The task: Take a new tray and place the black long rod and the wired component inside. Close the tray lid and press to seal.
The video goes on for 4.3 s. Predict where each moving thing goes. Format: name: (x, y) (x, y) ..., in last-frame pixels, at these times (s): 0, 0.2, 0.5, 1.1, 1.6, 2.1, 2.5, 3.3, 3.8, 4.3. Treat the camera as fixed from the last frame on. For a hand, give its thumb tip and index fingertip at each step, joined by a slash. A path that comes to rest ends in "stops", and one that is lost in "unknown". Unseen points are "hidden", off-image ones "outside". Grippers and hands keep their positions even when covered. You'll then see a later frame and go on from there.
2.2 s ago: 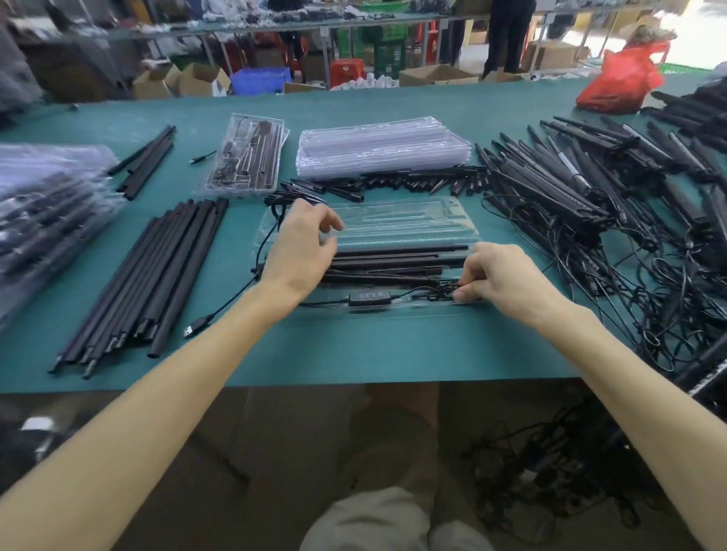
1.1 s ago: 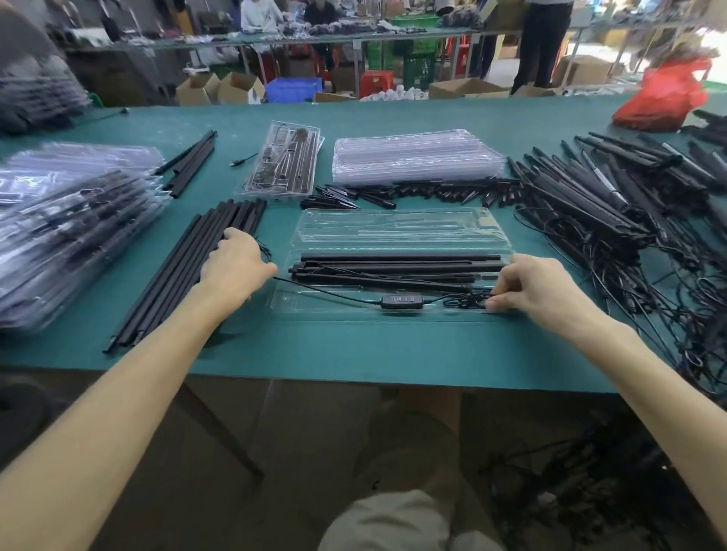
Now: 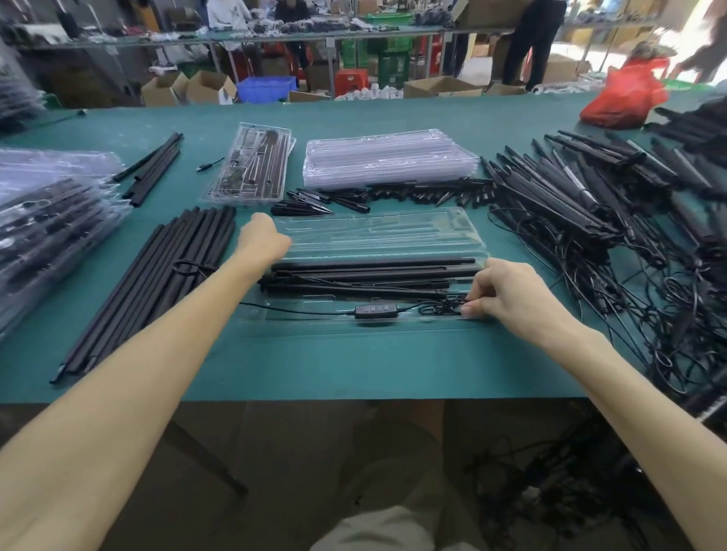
clear plastic clamshell tray with black rods: (369, 270) (370, 272) (371, 271) (368, 267) (366, 266) (367, 273) (375, 287) stops
black wired component with inline controller: (376, 311) (374, 310) (374, 311) (375, 314) (373, 315) (371, 316) (376, 315) (424, 305) stops
left hand: (273, 241)/(270, 241) (266, 246)/(265, 233) (264, 251)/(254, 232) (269, 206)/(265, 197) (243, 156)/(262, 196) (311, 211)/(352, 219) (398, 269)/(405, 258) (411, 299)/(408, 261) (413, 327)/(408, 266) (409, 321)/(407, 265)
right hand: (458, 313)/(474, 309) (458, 313)/(473, 308) (457, 313)/(474, 309) (459, 313)/(475, 309) (457, 311)/(475, 308) (458, 314)/(474, 310) (459, 310)/(473, 309) (469, 303)/(477, 312) (469, 330)/(482, 301) (489, 335)/(485, 313)

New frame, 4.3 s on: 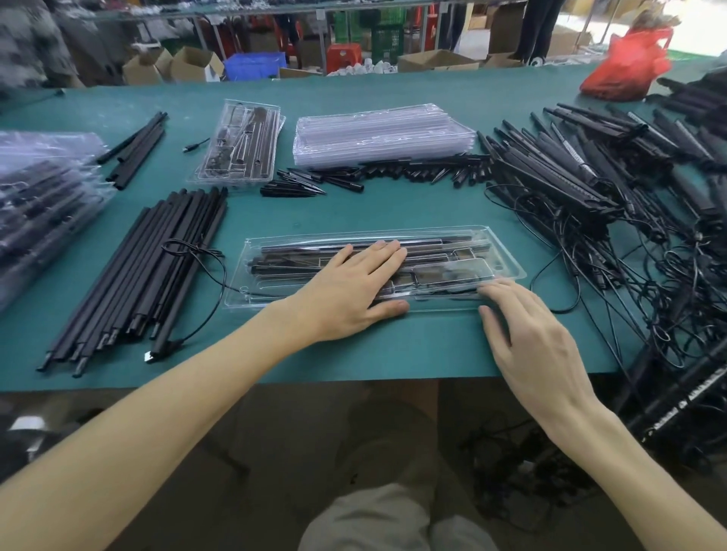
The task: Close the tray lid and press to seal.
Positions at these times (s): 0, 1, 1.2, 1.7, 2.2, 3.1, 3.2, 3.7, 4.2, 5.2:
clear plastic clamshell tray with black rods: (373, 269) (369, 270) (369, 270) (369, 272) (367, 264) (364, 257) stops
left hand: (405, 301)/(402, 245) (405, 300)/(400, 246) (403, 298)/(399, 245) (400, 297)/(398, 246) (397, 289)/(397, 238) (392, 286)/(394, 235) stops
right hand: (487, 314)/(482, 292) (491, 267)/(514, 279) (488, 266)/(502, 282) (488, 272)/(491, 288) (487, 266)/(486, 276) (484, 269)/(481, 278) (484, 269)/(480, 278) (484, 268)/(481, 278) (487, 270)/(481, 279) (481, 270)/(478, 271)

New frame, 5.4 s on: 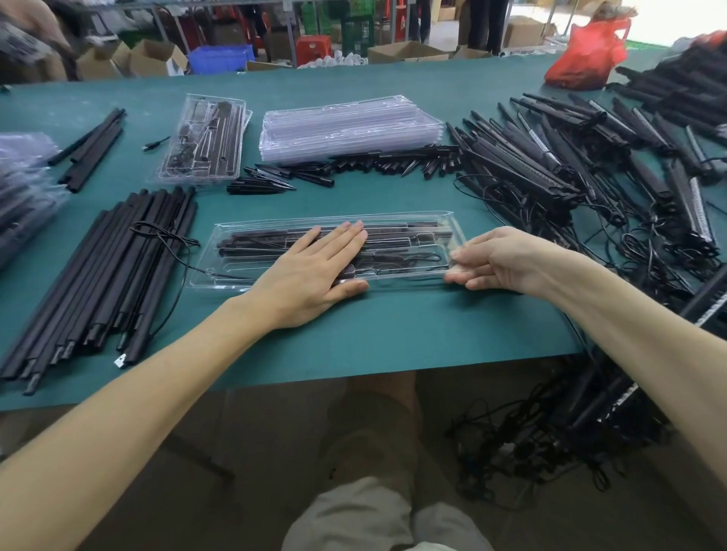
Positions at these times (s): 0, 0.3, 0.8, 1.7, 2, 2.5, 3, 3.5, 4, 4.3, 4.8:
left hand: (364, 280)/(363, 227) (364, 280)/(364, 229) (344, 279)/(343, 243) (317, 244)/(321, 241) (325, 242)/(327, 243) (324, 245)/(324, 240) (323, 249)/(324, 250) (317, 240)/(320, 247) (317, 252)/(320, 248) (319, 253)/(319, 247) (322, 260)/(319, 249)
right hand: (452, 261)/(449, 264) (451, 263)/(451, 269) (452, 259)/(453, 266) (453, 215)/(472, 200) (383, 247)/(363, 236) (378, 239)/(370, 245) (377, 241)/(372, 250) (377, 226)/(371, 241) (374, 233)/(370, 244) stops

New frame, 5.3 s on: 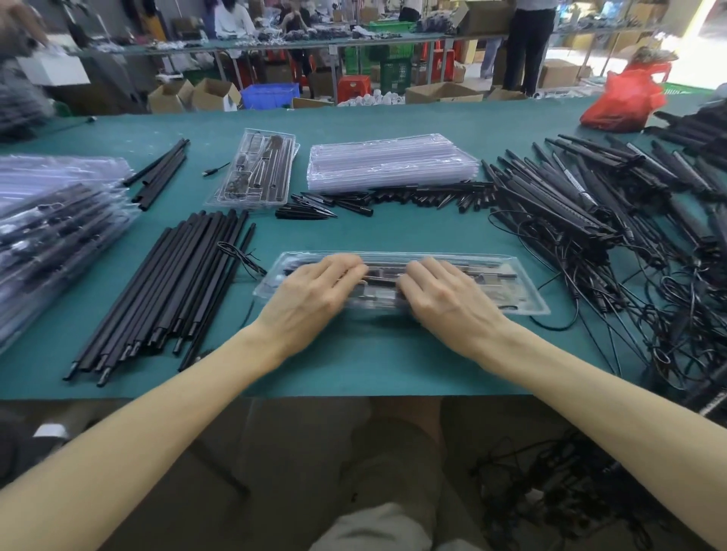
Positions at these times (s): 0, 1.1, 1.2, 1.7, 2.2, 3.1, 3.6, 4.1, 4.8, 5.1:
clear plastic clamshell tray with black rods: (398, 283) (410, 275) (414, 273) (423, 279) (420, 198) (316, 230) (297, 194) (261, 125) (259, 154) (259, 154)
left hand: (334, 285)/(354, 266) (327, 274)/(339, 246) (327, 270)/(334, 242) (320, 278)/(310, 235) (302, 279)/(304, 252) (337, 269)/(334, 271) (343, 261)/(346, 266) (325, 253)/(326, 253) (319, 250)/(301, 230) (320, 250)/(302, 231)
right hand: (421, 287)/(416, 293) (508, 255)/(540, 233) (511, 252)/(541, 235) (517, 294)/(496, 289) (495, 242)/(468, 237) (369, 256)/(349, 262) (339, 245)/(326, 239) (260, 157)/(262, 155) (250, 196)/(250, 211) (285, 198)/(287, 211)

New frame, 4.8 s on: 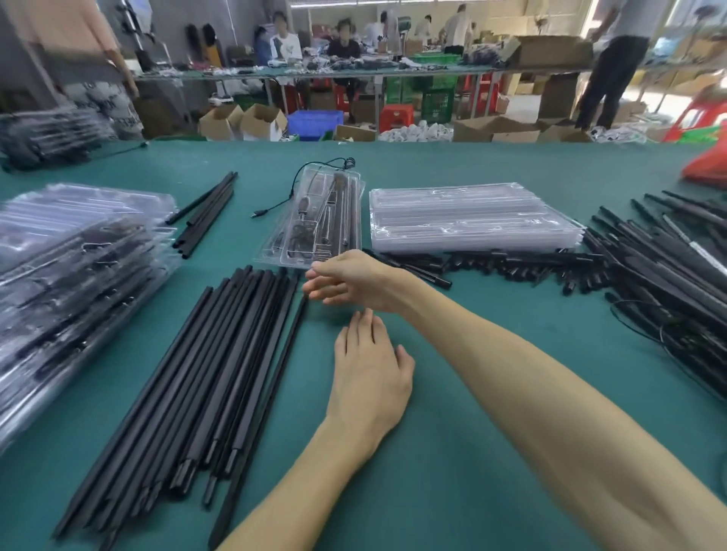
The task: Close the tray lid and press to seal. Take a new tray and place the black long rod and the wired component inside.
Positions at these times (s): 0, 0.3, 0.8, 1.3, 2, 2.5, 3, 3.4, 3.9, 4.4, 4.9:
empty clear plastic clamshell tray: hidden hidden (474, 207) (471, 208) (468, 209) (468, 210) (469, 212) (470, 210) (471, 209) (468, 207) (485, 130)
left hand: (396, 340)/(371, 308) (398, 340)/(373, 309) (397, 336)/(380, 320) stops
right hand: (314, 262)/(310, 277) (354, 267)/(354, 279) (457, 238)/(460, 230) (474, 226)/(467, 228) (467, 229)/(467, 228) (480, 218)/(469, 228) (496, 203)/(471, 198) (489, 207)/(470, 206) (475, 221)/(468, 215) (490, 215)/(472, 209) (479, 177)/(467, 175)

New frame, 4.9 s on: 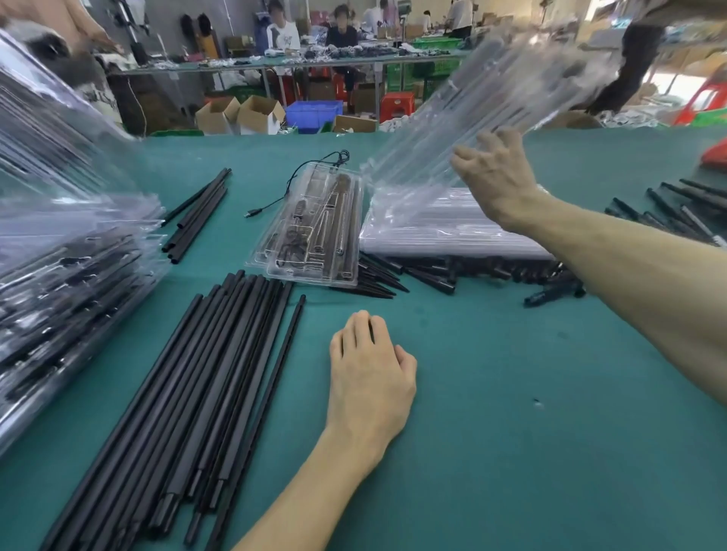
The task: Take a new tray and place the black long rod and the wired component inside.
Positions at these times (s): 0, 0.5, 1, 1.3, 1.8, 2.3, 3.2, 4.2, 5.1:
empty clear plastic clamshell tray: (488, 119) (477, 208) (485, 308) (496, 331) (512, 337) (522, 334) (520, 337) stops
left hand: (394, 348)/(378, 331) (394, 344)/(377, 332) (395, 344)/(371, 322) (395, 345)/(374, 329) (366, 341)/(376, 328) (370, 352)/(393, 348) (449, 388)/(462, 401) (442, 396)/(464, 410) (452, 400)/(476, 417)
right hand: (482, 171)/(470, 169) (501, 226)/(473, 225) (486, 372)/(482, 360) (494, 409)/(495, 371) (514, 401)/(511, 399) (537, 422)/(512, 418) (511, 421)/(503, 413) (497, 416)/(498, 417) (516, 422)/(500, 420)

